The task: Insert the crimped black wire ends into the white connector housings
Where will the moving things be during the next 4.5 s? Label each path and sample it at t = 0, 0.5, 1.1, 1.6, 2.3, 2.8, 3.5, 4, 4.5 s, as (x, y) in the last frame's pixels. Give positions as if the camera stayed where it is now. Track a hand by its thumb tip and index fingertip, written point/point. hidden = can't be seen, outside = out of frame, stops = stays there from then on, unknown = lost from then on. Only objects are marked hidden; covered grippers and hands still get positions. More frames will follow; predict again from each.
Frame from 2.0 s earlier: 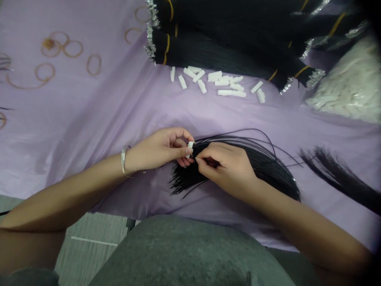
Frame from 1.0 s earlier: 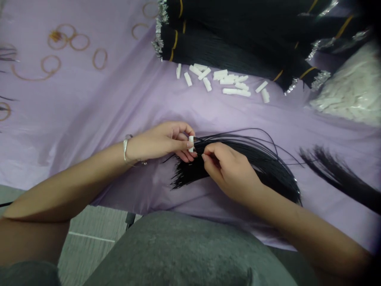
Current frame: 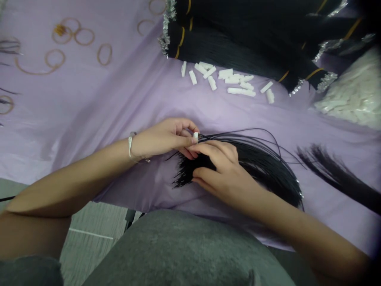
right hand: (198, 175)/(198, 176) (196, 179)/(193, 177) (213, 152)/(216, 156) (210, 151)/(209, 153) (200, 170)/(197, 170) (199, 166)/(198, 169) (212, 156)/(210, 159) (215, 143)/(213, 148) (212, 144)/(210, 148)

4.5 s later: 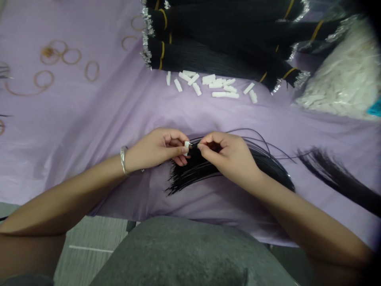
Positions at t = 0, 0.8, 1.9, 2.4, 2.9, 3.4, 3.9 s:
white connector housing with black wires: (186, 148) (186, 147) (185, 145) (186, 146) (186, 148) (193, 141) (220, 125)
left hand: (190, 151)/(192, 149) (190, 150)/(192, 151) (190, 147)/(190, 148) (191, 149)/(192, 148) (191, 151)/(193, 151) (198, 142)/(195, 147) (230, 134)/(226, 134)
right hand: (201, 148)/(200, 152) (204, 165)/(196, 150) (190, 183)/(188, 184) (200, 145)/(201, 147) (195, 146)/(197, 147) (184, 187)/(177, 169) (187, 162)/(201, 129)

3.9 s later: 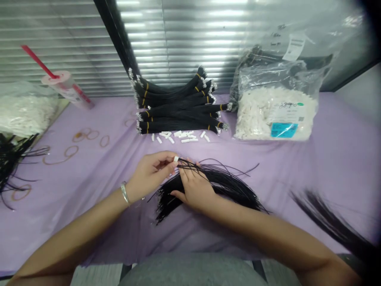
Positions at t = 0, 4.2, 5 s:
white connector housing with black wires: (176, 160) (51, 138) (51, 138)
left hand: (180, 164)/(181, 164) (143, 203)/(146, 206) (175, 141)/(175, 140)

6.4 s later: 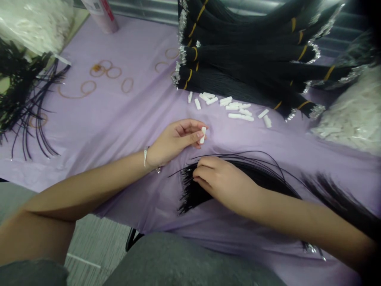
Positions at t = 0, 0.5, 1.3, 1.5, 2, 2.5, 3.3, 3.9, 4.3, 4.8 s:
white connector housing: (203, 135) (203, 136) (199, 147) (199, 148) (199, 153) stops
crimped black wire: hidden hidden (265, 162) (267, 159) (269, 168) (266, 167) (263, 166) hidden hidden hidden
left hand: (205, 135)/(207, 130) (206, 136)/(208, 131) (204, 148)/(202, 144) (201, 150)/(201, 146) (204, 155)/(200, 148) (204, 156)/(199, 149) (208, 159)/(197, 151) (202, 155)/(197, 148) stops
right hand: (196, 179)/(198, 182) (197, 176)/(198, 179) (209, 162)/(208, 167) (212, 163)/(212, 167) (212, 166)/(213, 168) (209, 163)/(209, 167) (205, 161)/(205, 168) (213, 170)/(208, 164) (213, 180)/(209, 184) (212, 177)/(210, 182)

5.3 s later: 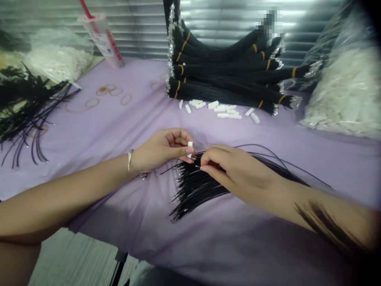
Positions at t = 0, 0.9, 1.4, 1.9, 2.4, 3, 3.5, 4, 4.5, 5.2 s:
white connector housing: (190, 149) (191, 152) (189, 150) (190, 150) (187, 141) (186, 140) (189, 146) (190, 149) (191, 150) (191, 155)
left hand: (196, 151)/(192, 146) (196, 155)/(194, 150) (195, 153)/(194, 148) (195, 152)/(194, 148) (191, 143)/(189, 137) (191, 142)/(189, 137) (194, 149)/(193, 143) (195, 152)/(195, 147) (195, 153)/(197, 148) (198, 157)/(197, 154)
right hand: (207, 165)/(206, 172) (218, 155)/(214, 158) (207, 157)/(205, 163) (201, 156)/(201, 162) (190, 171)/(193, 174) (197, 165)/(193, 169) (204, 146)/(206, 156) (204, 147)/(206, 157) (204, 148)/(207, 158) (201, 152)/(200, 161)

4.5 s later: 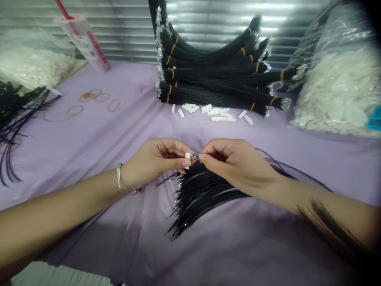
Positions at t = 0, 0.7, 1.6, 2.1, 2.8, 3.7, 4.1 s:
white connector housing: (188, 160) (188, 165) (185, 155) (187, 160) (191, 156) (189, 150) (188, 150)
left hand: (192, 163)/(194, 157) (196, 166)/(194, 163) (191, 156)/(190, 151) (192, 163)/(190, 155) (193, 167)/(199, 145) (186, 152)/(190, 151) (187, 152)/(190, 151)
right hand: (202, 158)/(205, 167) (198, 160)/(198, 170) (197, 178)/(193, 183) (206, 158)/(206, 161) (202, 151)/(204, 158) (193, 180)/(192, 184) (191, 180)/(192, 185)

